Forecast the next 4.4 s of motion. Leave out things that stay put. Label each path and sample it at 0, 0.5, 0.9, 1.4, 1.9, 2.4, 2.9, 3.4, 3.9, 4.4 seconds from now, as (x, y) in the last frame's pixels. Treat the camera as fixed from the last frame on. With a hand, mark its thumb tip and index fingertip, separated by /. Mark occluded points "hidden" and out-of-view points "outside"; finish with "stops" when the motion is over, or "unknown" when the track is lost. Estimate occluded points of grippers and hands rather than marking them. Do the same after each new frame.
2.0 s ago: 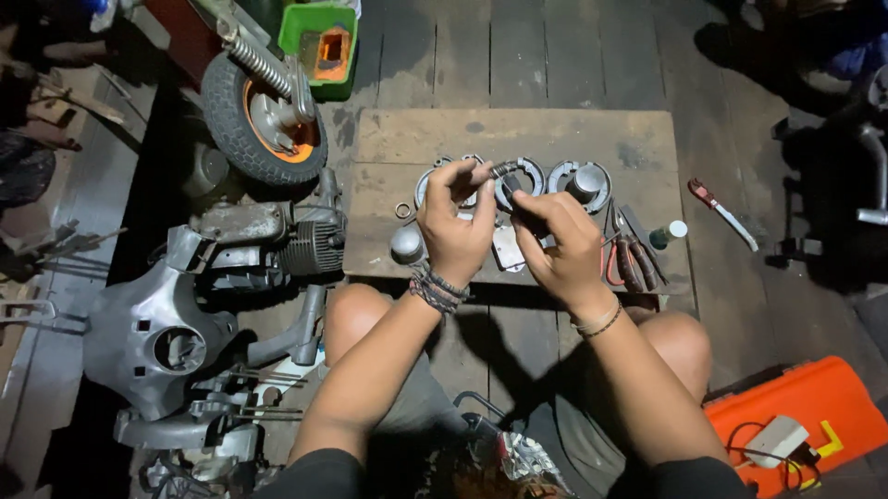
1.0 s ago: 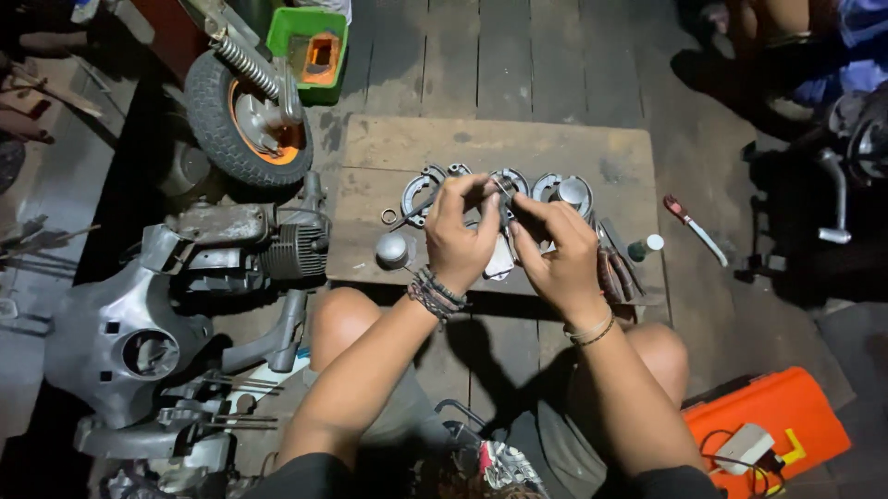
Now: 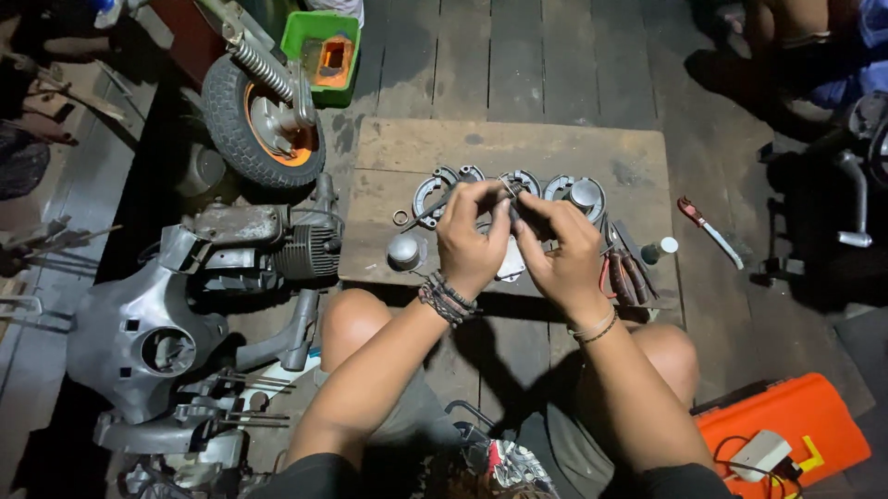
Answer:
left hand: (500, 200)/(498, 185) (501, 197)/(493, 183) (503, 197)/(496, 182) (510, 200)/(503, 186) (505, 200)/(501, 184) (494, 188)/(487, 174) (488, 184)/(482, 172) (502, 190)/(498, 179) stops

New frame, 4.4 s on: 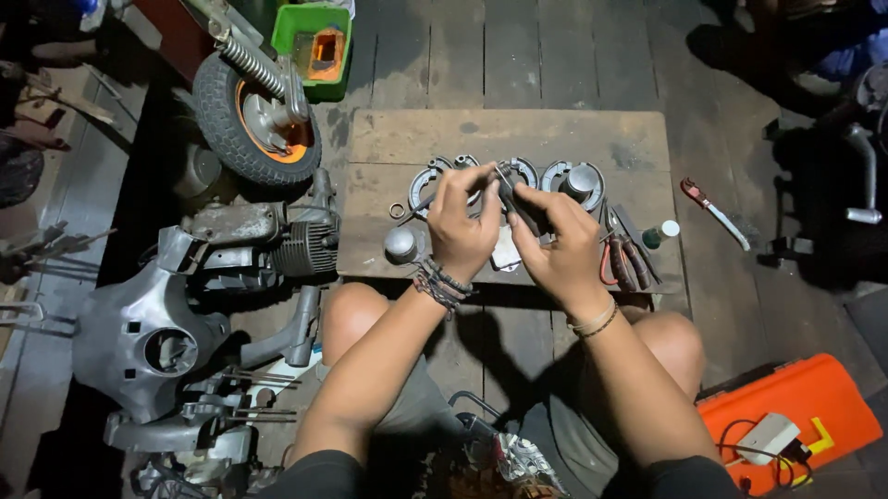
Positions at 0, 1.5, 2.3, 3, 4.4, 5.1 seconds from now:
small metal coil spring: (502, 169) (496, 173) (496, 172) (497, 168) (508, 187) (500, 186)
small dark-handled pick tool: (529, 212) (545, 205) (531, 211) stops
right hand: (514, 212)/(516, 190) (542, 207)/(548, 177) (527, 212)/(521, 182) (524, 217)/(516, 196) (523, 209)/(525, 194) (515, 210)/(512, 196)

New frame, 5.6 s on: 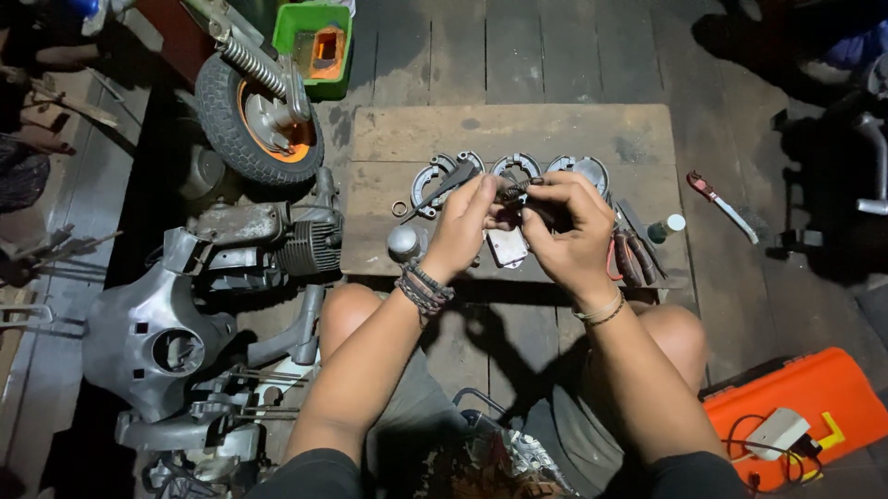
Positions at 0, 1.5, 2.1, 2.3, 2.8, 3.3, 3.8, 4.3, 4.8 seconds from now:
small metal coil spring: (508, 195) (500, 193) (506, 186) (500, 183) (510, 188) (522, 183) (517, 187) stops
left hand: (488, 180)/(512, 185) (491, 186)/(497, 204) (495, 188)/(499, 207) (485, 182)/(492, 199) (499, 187)/(503, 200) (516, 192)/(516, 208) (515, 197)/(512, 210) (512, 196)/(510, 207) (510, 194)/(507, 203)
right hand: (530, 204)/(532, 191) (510, 211)/(510, 194) (517, 210)/(538, 182) (518, 211)/(538, 184) (528, 216)/(549, 188) (535, 212)/(557, 183) (529, 213)/(552, 179) (530, 217)/(546, 200) (531, 215)/(546, 201)

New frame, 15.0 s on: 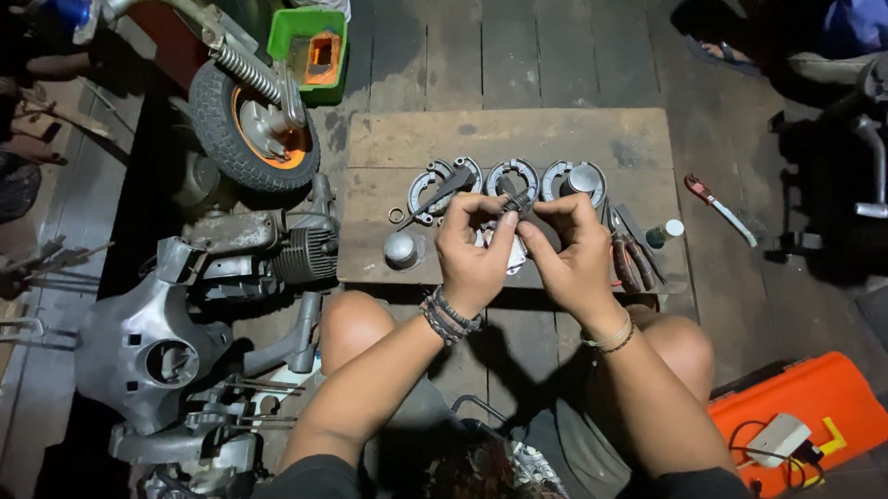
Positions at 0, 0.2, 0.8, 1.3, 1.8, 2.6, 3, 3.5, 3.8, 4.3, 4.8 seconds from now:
small metal coil spring: (515, 205) (506, 204) (505, 202) (501, 193) (508, 202) (506, 199) (508, 199) (511, 206) stops
left hand: (511, 211)/(495, 214) (502, 207)/(487, 211) (499, 205)/(484, 214) (493, 199)/(475, 209) (506, 205)/(488, 219) stops

